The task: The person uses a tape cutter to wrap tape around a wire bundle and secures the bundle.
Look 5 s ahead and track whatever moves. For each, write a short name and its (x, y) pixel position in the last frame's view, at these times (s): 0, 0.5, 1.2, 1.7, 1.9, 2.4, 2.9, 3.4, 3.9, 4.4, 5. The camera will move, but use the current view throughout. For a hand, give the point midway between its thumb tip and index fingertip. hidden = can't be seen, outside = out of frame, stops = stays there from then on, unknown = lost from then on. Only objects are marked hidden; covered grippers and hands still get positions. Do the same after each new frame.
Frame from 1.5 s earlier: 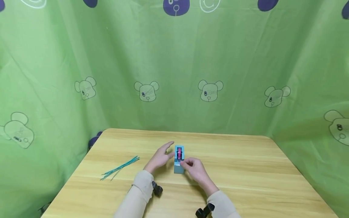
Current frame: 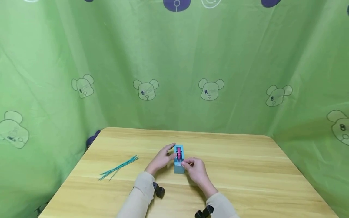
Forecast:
right hand: (190, 162) (189, 161) (188, 160) (187, 160) (187, 159) (189, 159) (188, 161) (188, 164) (188, 166) (188, 169) (187, 171)

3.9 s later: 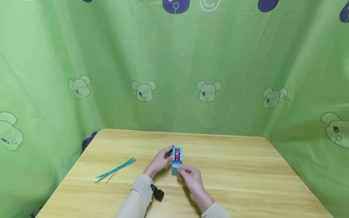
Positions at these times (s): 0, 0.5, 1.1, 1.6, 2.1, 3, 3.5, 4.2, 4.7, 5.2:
strip of clear tape: (177, 166) (177, 168) (177, 168) (177, 170) (177, 171) (176, 176) (177, 177) (177, 179) stops
right hand: (186, 168) (186, 171) (185, 173) (185, 175) (185, 177) (184, 185) (184, 188) (185, 189) stops

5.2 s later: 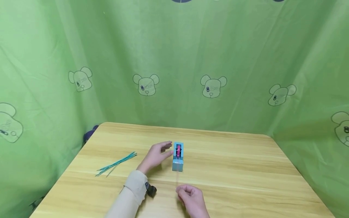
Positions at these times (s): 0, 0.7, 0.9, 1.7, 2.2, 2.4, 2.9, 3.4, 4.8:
left hand: (181, 146) (176, 146) (175, 145) (168, 146) (162, 146) (160, 147) (154, 146) unknown

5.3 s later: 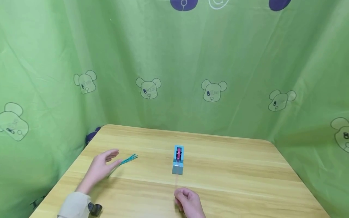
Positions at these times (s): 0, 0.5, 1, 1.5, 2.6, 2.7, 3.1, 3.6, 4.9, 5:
left hand: (130, 154) (128, 157) (128, 158) (128, 160) stops

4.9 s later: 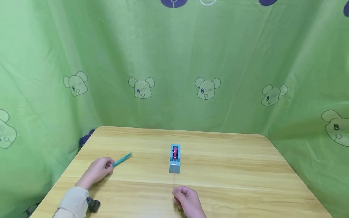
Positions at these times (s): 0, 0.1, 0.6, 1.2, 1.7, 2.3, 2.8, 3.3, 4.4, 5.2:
bundle of teal wires: (116, 164) (116, 163) (115, 165) (114, 162) (117, 162) (118, 163) (121, 164) (124, 164) (137, 171) (141, 173)
left hand: (123, 165) (123, 164) (122, 164) (120, 163) (123, 163) (125, 163) (127, 165) (130, 166) (143, 171) (145, 173)

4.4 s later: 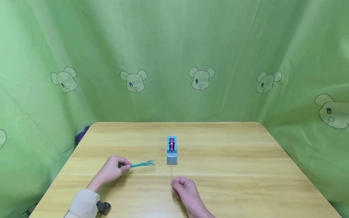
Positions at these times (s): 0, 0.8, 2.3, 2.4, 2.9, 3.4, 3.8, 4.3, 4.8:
bundle of teal wires: (134, 166) (138, 167) (145, 167) (146, 168) (149, 169) (153, 169) (156, 170) (160, 170) (163, 171)
left hand: (140, 165) (143, 167) (150, 167) (151, 168) (154, 168) (157, 169) (160, 169) (164, 170) (167, 171)

